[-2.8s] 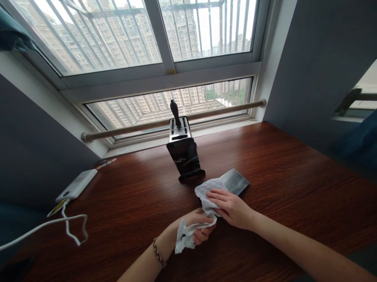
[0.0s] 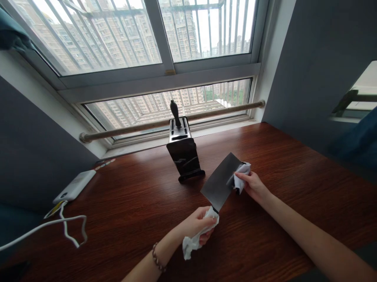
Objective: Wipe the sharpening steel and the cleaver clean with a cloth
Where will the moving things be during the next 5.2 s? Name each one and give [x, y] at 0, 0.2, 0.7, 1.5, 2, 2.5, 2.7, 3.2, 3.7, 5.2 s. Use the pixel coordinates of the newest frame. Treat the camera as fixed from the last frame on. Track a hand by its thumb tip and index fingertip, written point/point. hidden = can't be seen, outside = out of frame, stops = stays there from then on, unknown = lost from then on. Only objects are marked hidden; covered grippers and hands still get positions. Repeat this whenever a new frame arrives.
steel cleaver: [221, 186] [223, 187] [224, 187] [219, 180] [227, 183] [226, 184] [227, 183] [226, 190] [230, 184] [233, 195]
white and black cloth: [241, 176] [248, 171] [246, 167] [241, 178] [216, 195] [219, 205] [223, 195] [226, 179] [220, 191] [248, 167]
white paper tissue: [197, 236] [199, 237] [191, 231] [199, 225] [198, 233] [198, 232] stops
left hand: [219, 221]/[213, 220] [217, 216]/[220, 221] [208, 213]/[217, 222] [209, 203]/[207, 205] [211, 210]/[214, 204] [211, 213]/[213, 209] [211, 213]/[213, 210] [212, 211]/[213, 209] [212, 214]/[212, 212] [215, 215]/[216, 212]
right hand: [237, 173]/[237, 171] [243, 168]/[245, 166] [248, 165]/[247, 162] [248, 164]/[240, 165] [219, 212]/[208, 202] [229, 215]/[226, 218] [235, 197]/[236, 201] [233, 192]/[223, 186] [228, 201]/[213, 194] [249, 168]/[246, 167]

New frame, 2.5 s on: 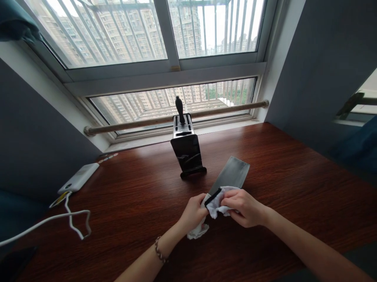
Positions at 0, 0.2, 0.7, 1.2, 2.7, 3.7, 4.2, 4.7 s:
steel cleaver: [227, 181] [228, 181] [227, 187] [231, 182] [233, 192] [221, 180] [219, 178] [218, 178]
white and black cloth: [220, 201] [224, 192] [227, 176] [221, 187] [249, 165] [238, 192] [231, 207] [244, 196]
left hand: [211, 208]/[214, 204] [212, 208]/[213, 205] [213, 207]/[213, 205] [213, 209]/[213, 208] [216, 211]/[217, 208] [211, 201]/[211, 201] [211, 199]/[210, 201] [210, 197]/[209, 200]
right hand: [230, 211]/[227, 213] [236, 193]/[237, 198] [234, 188]/[224, 183] [228, 198]/[214, 190] [250, 166]/[248, 166] [233, 179]/[232, 180] [226, 193]/[224, 192] [239, 182]/[237, 183]

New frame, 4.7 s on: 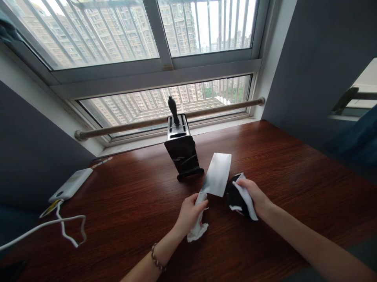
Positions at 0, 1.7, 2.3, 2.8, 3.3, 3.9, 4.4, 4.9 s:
steel cleaver: [216, 179] [219, 183] [221, 185] [221, 186] [223, 187] [226, 183] [228, 183] [225, 193]
white and black cloth: [242, 197] [251, 164] [238, 168] [239, 166] [240, 165] [224, 189] [224, 190] [242, 172]
left hand: [207, 200]/[207, 203] [210, 204]/[209, 205] [210, 206]/[210, 206] [210, 206]/[210, 206] [210, 207]/[210, 207] [210, 210]/[211, 208] [210, 210]/[209, 211] [211, 210]/[212, 209]
right hand: [237, 183]/[235, 184] [250, 167]/[247, 163] [246, 177]/[235, 172] [250, 175]/[238, 167] [251, 174]/[239, 163] [232, 201]/[214, 197] [228, 204]/[211, 197] [242, 182]/[231, 172]

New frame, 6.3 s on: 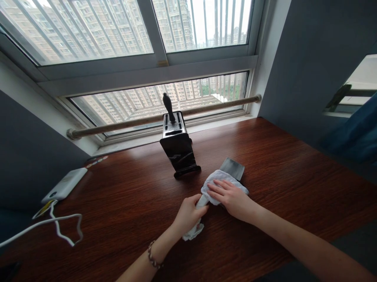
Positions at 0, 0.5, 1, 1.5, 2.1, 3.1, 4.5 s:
steel cleaver: [223, 182] [221, 186] [218, 183] [218, 184] [219, 184] [212, 171] [211, 179]
white and black cloth: [220, 185] [225, 178] [225, 180] [236, 167] [242, 164] [239, 202] [227, 168]
white paper tissue: [194, 226] [194, 225] [193, 223] [194, 224] [194, 224] [185, 216] [180, 221]
left hand: [207, 207]/[207, 205] [207, 207]/[207, 205] [207, 203]/[207, 203] [207, 203]/[206, 203] [207, 203]/[206, 204] [201, 195]/[201, 199] [197, 200]/[201, 209]
right hand: [222, 199]/[208, 191] [227, 189]/[215, 183] [236, 188]/[222, 192] [244, 176]/[231, 175] [248, 170]/[237, 164] [242, 201]/[233, 205] [232, 183]/[221, 168]

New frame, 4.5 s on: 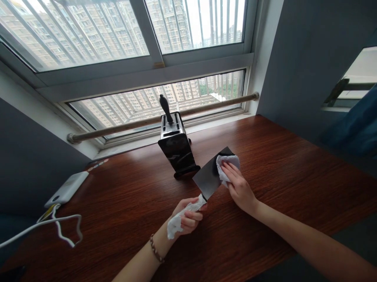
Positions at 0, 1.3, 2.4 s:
white and black cloth: [226, 167] [242, 167] [209, 192]
right hand: [231, 181]/[220, 167] [243, 160]/[239, 159] [219, 198]/[207, 196]

